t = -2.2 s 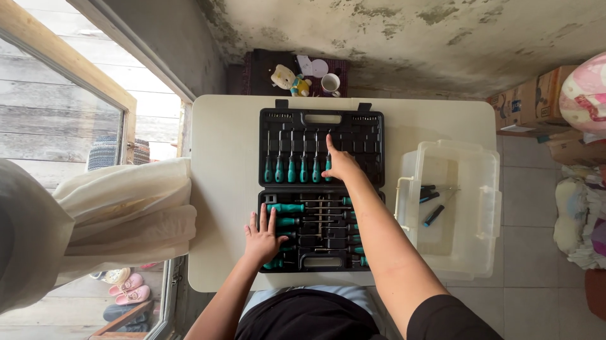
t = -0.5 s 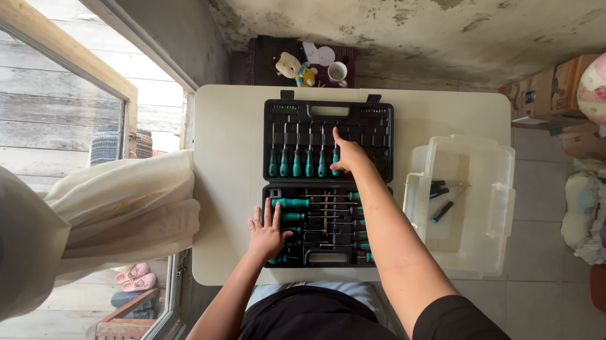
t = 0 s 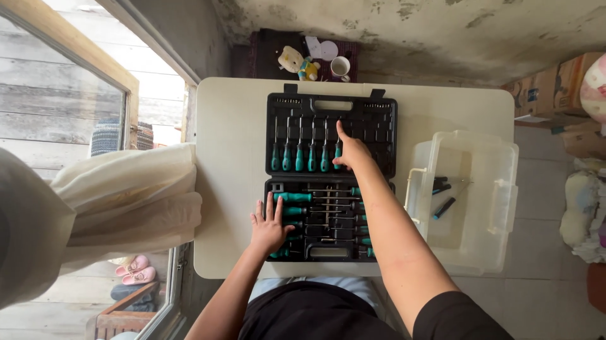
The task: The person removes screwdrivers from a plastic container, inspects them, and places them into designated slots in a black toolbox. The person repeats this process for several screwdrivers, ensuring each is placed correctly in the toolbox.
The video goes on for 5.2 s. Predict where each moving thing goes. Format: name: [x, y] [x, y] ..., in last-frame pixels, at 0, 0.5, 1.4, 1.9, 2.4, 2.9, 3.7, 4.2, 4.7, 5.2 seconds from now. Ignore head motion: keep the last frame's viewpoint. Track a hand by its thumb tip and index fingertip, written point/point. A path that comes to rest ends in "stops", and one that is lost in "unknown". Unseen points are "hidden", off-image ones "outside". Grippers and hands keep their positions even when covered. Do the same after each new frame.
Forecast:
right hand: [334, 165]/[338, 125] [334, 165]/[339, 142] [335, 169]/[338, 150] [322, 171]/[327, 155] [314, 171]/[318, 153] [306, 166]/[309, 155] [294, 166]/[297, 153] [284, 174]/[287, 140] [277, 173]/[276, 140] [271, 168]/[273, 142]

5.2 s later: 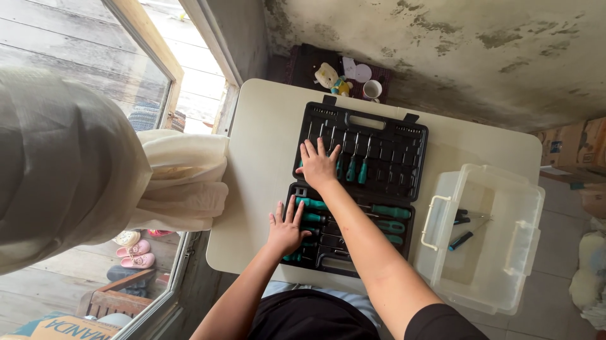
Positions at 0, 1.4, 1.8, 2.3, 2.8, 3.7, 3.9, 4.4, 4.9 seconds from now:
left hand: [311, 233]/[302, 203] [310, 231]/[301, 201] [310, 232]/[301, 201] [313, 228]/[305, 198] [320, 232]/[310, 202] [308, 250]/[294, 224] [308, 248]/[293, 223] [293, 254]/[295, 245] [293, 250]/[293, 244]
right hand: [296, 170]/[301, 146] [324, 156]/[329, 135] [337, 167]/[353, 151] [368, 195]/[391, 183] [381, 227]/[397, 211] [387, 246]/[398, 230] [386, 249]/[396, 230] [380, 256]/[388, 243] [383, 244]/[386, 241]

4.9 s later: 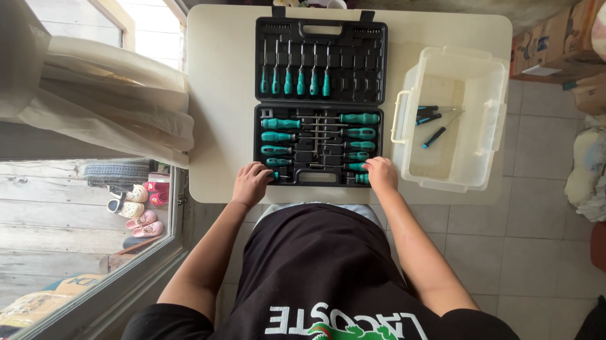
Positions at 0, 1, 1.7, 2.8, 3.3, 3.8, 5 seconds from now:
left hand: [272, 178]/[271, 171] [329, 183]/[323, 167] [334, 171]/[325, 149] [328, 159]/[322, 130] [325, 153]/[318, 122] [325, 152]/[317, 127] [291, 142]/[282, 118]
right hand: [364, 164]/[367, 161] [354, 169]/[348, 164] [361, 159]/[342, 146] [354, 146]/[337, 133] [354, 137]/[337, 127] [349, 142]/[337, 128] [308, 143]/[310, 122]

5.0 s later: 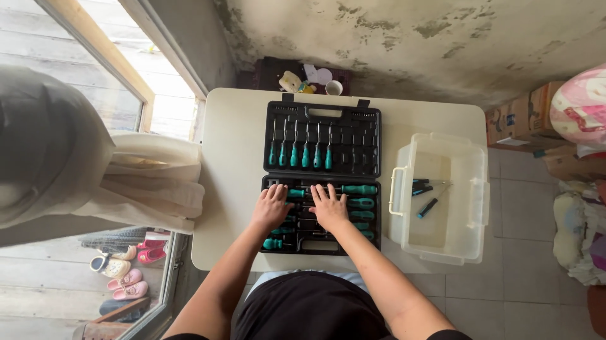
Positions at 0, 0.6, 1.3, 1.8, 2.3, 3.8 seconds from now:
small black and blue precision screwdriver: [429, 206] [429, 206] [429, 206] [429, 206] [437, 209] [501, 212]
small black and blue precision screwdriver: [419, 186] [419, 186] [419, 186] [419, 186] [419, 186] [390, 183]
left hand: [294, 207]/[286, 186] [281, 215]/[283, 203] [285, 236]/[288, 224] [391, 229]/[398, 220] [405, 215]/[408, 209] [391, 204]/[391, 188]
right hand: [310, 209]/[312, 188] [298, 230]/[296, 206] [418, 216]/[417, 209] [418, 208]/[426, 200] [408, 214]/[410, 205] [455, 216]/[462, 198]

